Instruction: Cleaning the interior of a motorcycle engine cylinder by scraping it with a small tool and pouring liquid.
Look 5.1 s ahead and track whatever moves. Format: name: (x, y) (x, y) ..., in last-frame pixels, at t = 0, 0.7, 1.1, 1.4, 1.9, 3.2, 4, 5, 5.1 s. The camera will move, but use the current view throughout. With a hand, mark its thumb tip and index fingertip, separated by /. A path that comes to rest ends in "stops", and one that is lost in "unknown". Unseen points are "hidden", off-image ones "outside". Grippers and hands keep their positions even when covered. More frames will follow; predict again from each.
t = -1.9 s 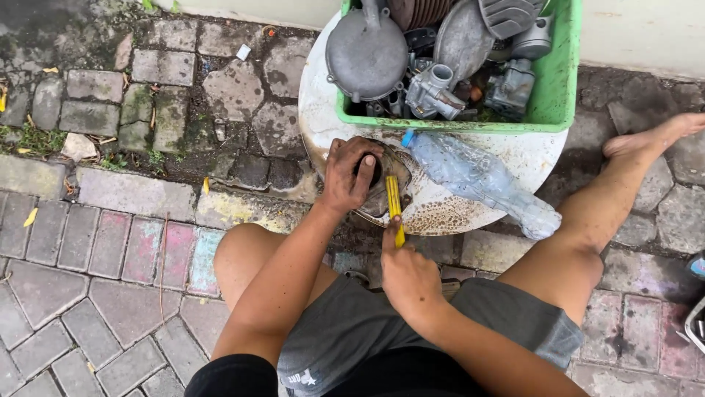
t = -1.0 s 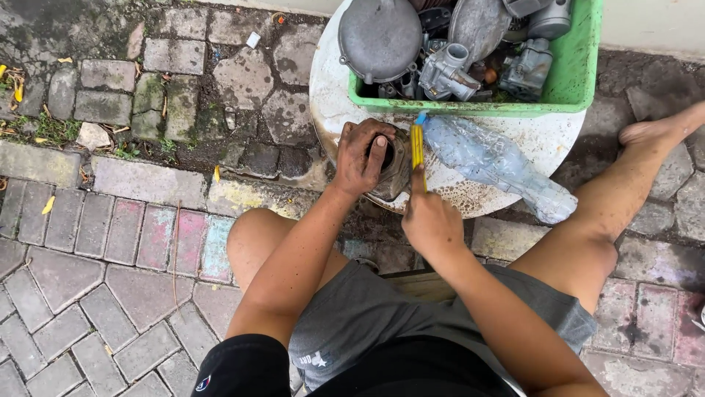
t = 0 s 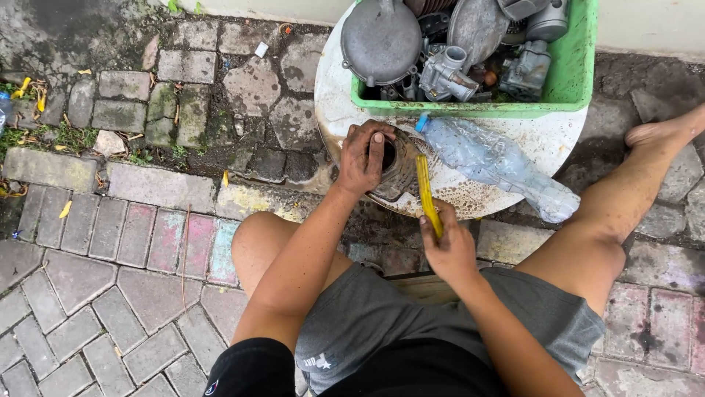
yellow wire brush: (428, 203) (380, 197) (365, 191) (370, 162) (343, 105) (426, 150) (396, 198) (418, 157) (410, 150)
left hand: (373, 132)/(393, 130) (354, 140)/(353, 133) (326, 123)/(328, 120) (298, 119)/(301, 116) (281, 123)/(285, 125) (326, 123)/(326, 117) (361, 125)/(376, 116) (350, 122)/(366, 112) (350, 121)/(366, 112)
right hand: (426, 224)/(433, 203) (390, 217)/(378, 206) (380, 216)/(364, 193) (384, 162)/(382, 175) (350, 108)/(354, 114) (435, 166)/(426, 158) (396, 239)/(396, 213) (428, 170)/(422, 165) (419, 165)/(412, 161)

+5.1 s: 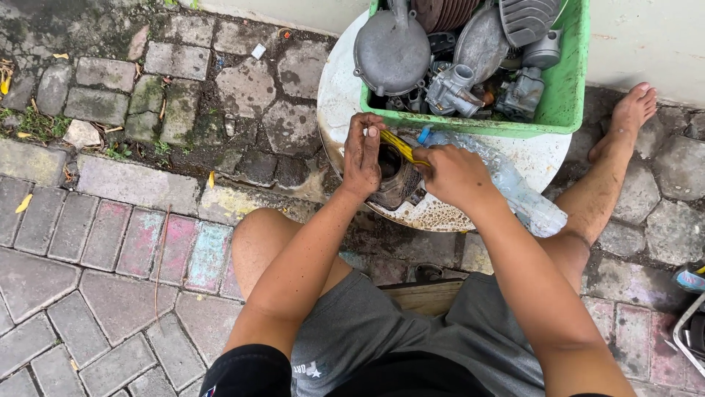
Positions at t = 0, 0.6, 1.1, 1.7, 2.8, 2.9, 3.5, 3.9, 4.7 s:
yellow wire brush: (419, 160) (416, 206) (415, 178) (408, 200) (417, 191) (424, 191) (420, 197) (448, 211) (399, 223)
left hand: (367, 127)/(382, 120) (371, 125)/(385, 119) (371, 128)/(383, 121) (371, 126)/(385, 119) (395, 139)/(397, 127) (397, 141)/(398, 127) (396, 139)/(402, 133) (398, 140)/(402, 139) (395, 139)/(406, 139)
right hand: (427, 174)/(420, 170) (416, 240)/(414, 217) (409, 208)/(409, 188) (404, 235)/(404, 212) (423, 198)/(408, 198) (430, 198)/(415, 194) (424, 204)/(414, 200) (451, 231)/(445, 216) (391, 235)/(391, 226)

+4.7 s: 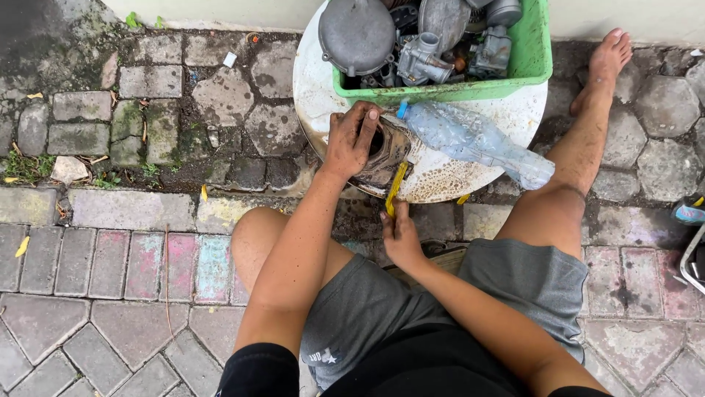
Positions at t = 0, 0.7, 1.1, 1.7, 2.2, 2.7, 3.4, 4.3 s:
yellow wire brush: (392, 201) (437, 196) (447, 171) (425, 175) (468, 210) (433, 150) (378, 157) (373, 160)
clear plastic bottle with blue cap: (476, 141) (476, 141) (476, 141) (476, 141) (476, 141) (476, 141) (476, 141) (527, 137)
rusty engine cylinder: (379, 152) (387, 146) (388, 148) (382, 153) (375, 165) (390, 157) (394, 151) (385, 160)
left hand: (370, 111)/(382, 111) (374, 108)/(385, 106) (376, 109)/(385, 109) (374, 110)/(384, 109) (373, 118)/(374, 133) (434, 119)/(436, 126) (387, 119)/(377, 137) (373, 122)/(365, 140)
right hand: (386, 214)/(385, 205) (431, 189)/(428, 186) (427, 163)/(428, 166) (412, 166)/(412, 167) (464, 216)/(464, 202) (441, 185)/(429, 157) (457, 166)/(465, 114) (510, 157)/(505, 146)

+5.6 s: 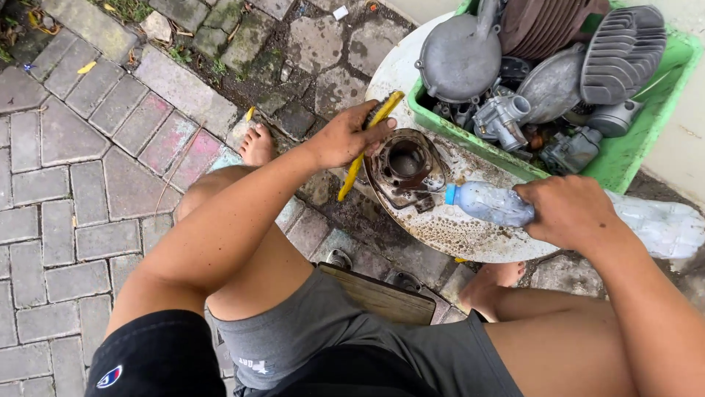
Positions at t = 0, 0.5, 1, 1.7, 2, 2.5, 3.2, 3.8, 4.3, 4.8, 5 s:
yellow wire brush: (367, 143) (388, 137) (386, 146) (387, 142) (389, 144) (398, 146) (427, 155) (445, 192) (440, 195) (460, 181) (423, 187)
clear plastic bottle with blue cap: (573, 215) (563, 210) (558, 212) (578, 205) (578, 204) (565, 206) (504, 201) stops
left hand: (394, 124)/(378, 135) (404, 145)/(394, 135) (401, 153)/(399, 134) (401, 150)/(389, 140) (401, 151)/(398, 136) (408, 153)/(412, 128) (430, 115)/(445, 130) (398, 154)/(401, 136) (392, 150)/(398, 134) (400, 148)/(405, 133) (401, 145)/(405, 134)
right hand: (540, 225)/(546, 211) (540, 221)/(537, 213) (534, 223)/(531, 211) (549, 213)/(549, 203) (543, 212)/(551, 199) (536, 220)/(549, 191) (439, 206)/(446, 160) (460, 209)/(453, 200) (458, 222)/(453, 215) (470, 191)/(453, 180) (434, 193)/(416, 190)

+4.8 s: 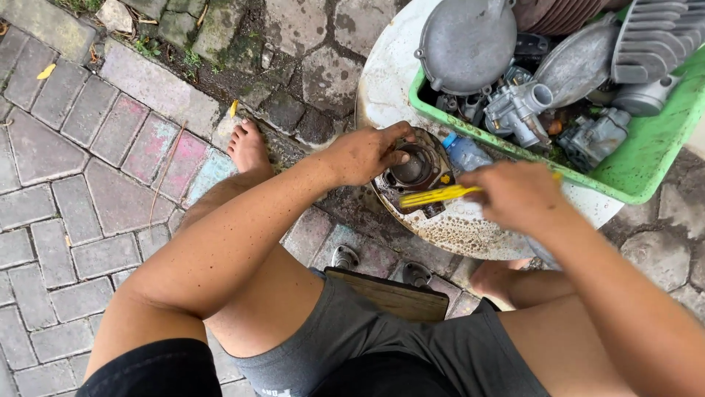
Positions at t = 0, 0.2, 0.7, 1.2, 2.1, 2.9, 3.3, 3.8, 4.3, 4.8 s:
yellow wire brush: (474, 189) (432, 198) (501, 205) (452, 181) (566, 146) (457, 175) (455, 151) (465, 176) (453, 192) (466, 201)
left hand: (404, 158)/(408, 140) (405, 156)/(409, 141) (405, 156)/(411, 132) (412, 190)/(407, 144) (431, 186)/(428, 143) (427, 189)/(412, 146) (422, 189)/(408, 143) (425, 189)/(410, 143) (425, 190)/(411, 143) (416, 189)/(410, 142)
right hand: (486, 202)/(465, 187) (445, 205)/(425, 201) (505, 213)/(510, 214) (456, 224)/(446, 189) (566, 187)/(564, 159) (475, 215)/(459, 186) (477, 183)/(459, 167) (481, 218)/(462, 196) (457, 235)/(454, 202) (480, 244)/(468, 215)

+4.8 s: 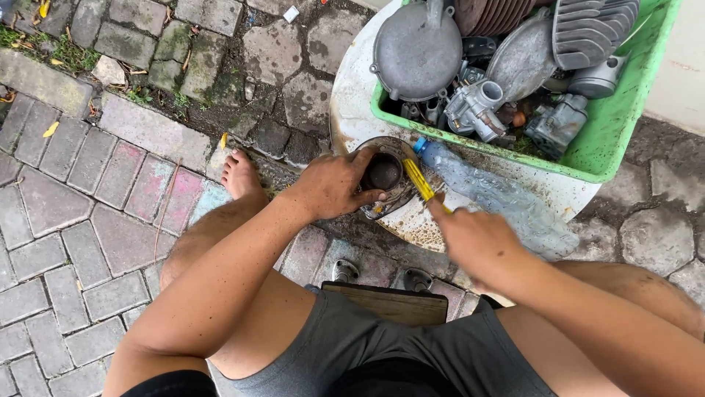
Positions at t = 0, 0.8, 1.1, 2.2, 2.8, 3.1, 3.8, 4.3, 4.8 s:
yellow wire brush: (435, 202) (436, 184) (438, 179) (457, 180) (477, 194) (423, 248) (386, 238) (379, 242) (383, 237)
left hand: (384, 195)/(374, 152) (376, 194)/(374, 152) (376, 193)/(372, 149) (375, 193)/(368, 151) (379, 195)/(372, 144) (386, 199)/(392, 150) (380, 198)/(398, 153) (378, 196)/(402, 145) (377, 196)/(399, 146)
right hand: (452, 241)/(440, 214) (447, 191)/(426, 190) (444, 193)/(421, 188) (453, 188)/(446, 185) (481, 201)/(489, 204) (423, 252)/(425, 225) (374, 242)/(382, 229) (368, 247)/(380, 234) (374, 238)/(389, 222)

